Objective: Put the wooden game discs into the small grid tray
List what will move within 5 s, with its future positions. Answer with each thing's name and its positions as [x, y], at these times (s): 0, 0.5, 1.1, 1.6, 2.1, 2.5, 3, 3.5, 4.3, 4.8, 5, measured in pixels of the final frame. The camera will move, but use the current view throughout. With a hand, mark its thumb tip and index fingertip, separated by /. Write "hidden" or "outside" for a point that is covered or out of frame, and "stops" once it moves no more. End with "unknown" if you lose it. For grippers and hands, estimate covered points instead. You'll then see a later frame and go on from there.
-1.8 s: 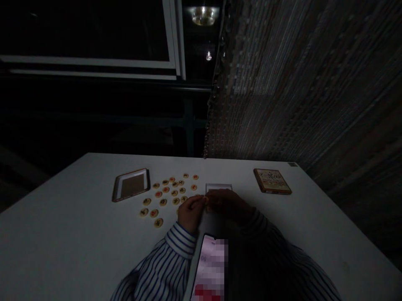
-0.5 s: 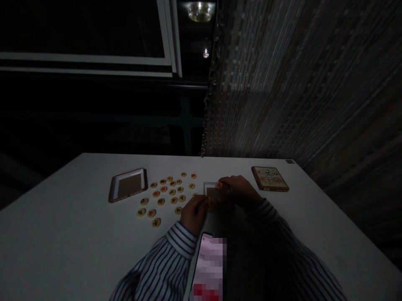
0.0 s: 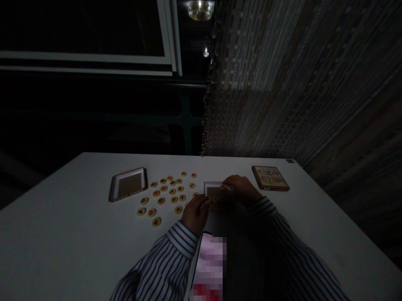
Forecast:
right hand: [224, 188]/[224, 185] [223, 193]/[222, 189] [223, 193]/[221, 189] [223, 192]/[220, 189] [224, 193]/[221, 191] [225, 194]/[221, 191] [227, 192]/[224, 189] [229, 193]/[227, 190] [230, 192]/[227, 189] [233, 191]/[228, 184] [233, 191]/[228, 185]

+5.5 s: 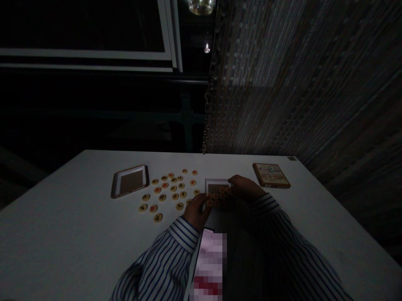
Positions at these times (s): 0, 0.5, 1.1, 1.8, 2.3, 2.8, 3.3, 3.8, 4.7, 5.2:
right hand: [234, 187]/[229, 182] [235, 186]/[229, 181] [224, 190]/[222, 188] [224, 190]/[221, 188] [224, 191]/[221, 188] [224, 191]/[220, 187] [224, 191]/[221, 187] [224, 191]/[221, 187] [224, 191]/[221, 187] [231, 180]/[228, 179]

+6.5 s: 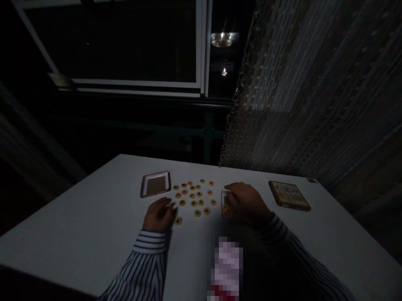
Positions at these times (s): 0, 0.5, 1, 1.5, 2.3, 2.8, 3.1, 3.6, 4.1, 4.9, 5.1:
round wooden disc with red character: [175, 212] [174, 213] [173, 213] [172, 207] [188, 204] [205, 193] [211, 189] [215, 201] stops
left hand: [172, 208]/[171, 202] [174, 215]/[174, 208] [173, 215]/[174, 209] [175, 211]/[172, 203] [187, 209]/[187, 200] [207, 197]/[206, 191] [213, 193]/[211, 187] [216, 202]/[215, 196] [221, 206]/[216, 203] [221, 203]/[218, 199] [220, 202]/[218, 199]
right hand: [229, 193]/[225, 189] [196, 210]/[194, 207] [197, 213]/[192, 210] [197, 212]/[192, 209] [206, 199]/[201, 197] [223, 193]/[219, 191] [232, 187]/[228, 184] [229, 195]/[225, 195] [220, 202]/[218, 201] [223, 199]/[222, 201] [223, 199]/[220, 201]

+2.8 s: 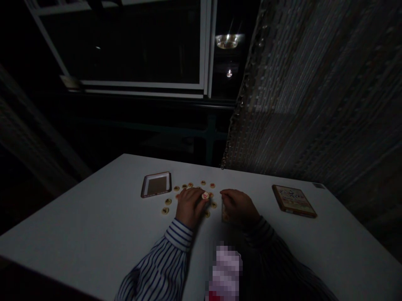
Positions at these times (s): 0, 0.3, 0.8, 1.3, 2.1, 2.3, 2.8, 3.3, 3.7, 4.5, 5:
round wooden disc with red character: [205, 196] [212, 192] [216, 203] [218, 206] [219, 204] [219, 204] [218, 204] [219, 203] [225, 196] [236, 195] [233, 202]
left hand: [207, 200]/[207, 193] [213, 196]/[212, 189] [217, 206]/[216, 199] [221, 209]/[217, 206] [222, 207]/[219, 202] [220, 205]/[219, 202] [218, 204]/[218, 202] [216, 202]/[217, 201] [217, 204]/[219, 204] [225, 217]/[226, 211] [223, 218]/[225, 212]
right hand: [224, 196]/[219, 194] [234, 190]/[229, 187] [230, 198]/[226, 199] [220, 205]/[219, 204] [224, 203]/[222, 204] [224, 203]/[221, 204] [219, 206]/[217, 203] [219, 205]/[217, 203] [225, 200]/[225, 197] [237, 198]/[236, 196] [235, 205]/[234, 201]

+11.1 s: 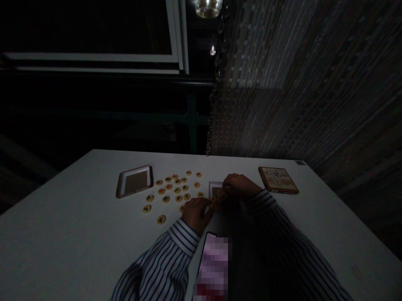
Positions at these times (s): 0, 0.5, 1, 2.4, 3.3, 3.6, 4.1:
left hand: [212, 208]/[213, 204] [209, 206]/[210, 202] [202, 201]/[202, 200] [161, 194]/[163, 187] [162, 190]/[162, 184] [161, 188]/[160, 182] [162, 188]/[157, 180]
right hand: [226, 190]/[225, 188] [227, 186]/[226, 186] [227, 183]/[224, 182] [182, 198]/[180, 195] [181, 204]/[177, 201] [181, 204]/[180, 203] [184, 197]/[181, 195]

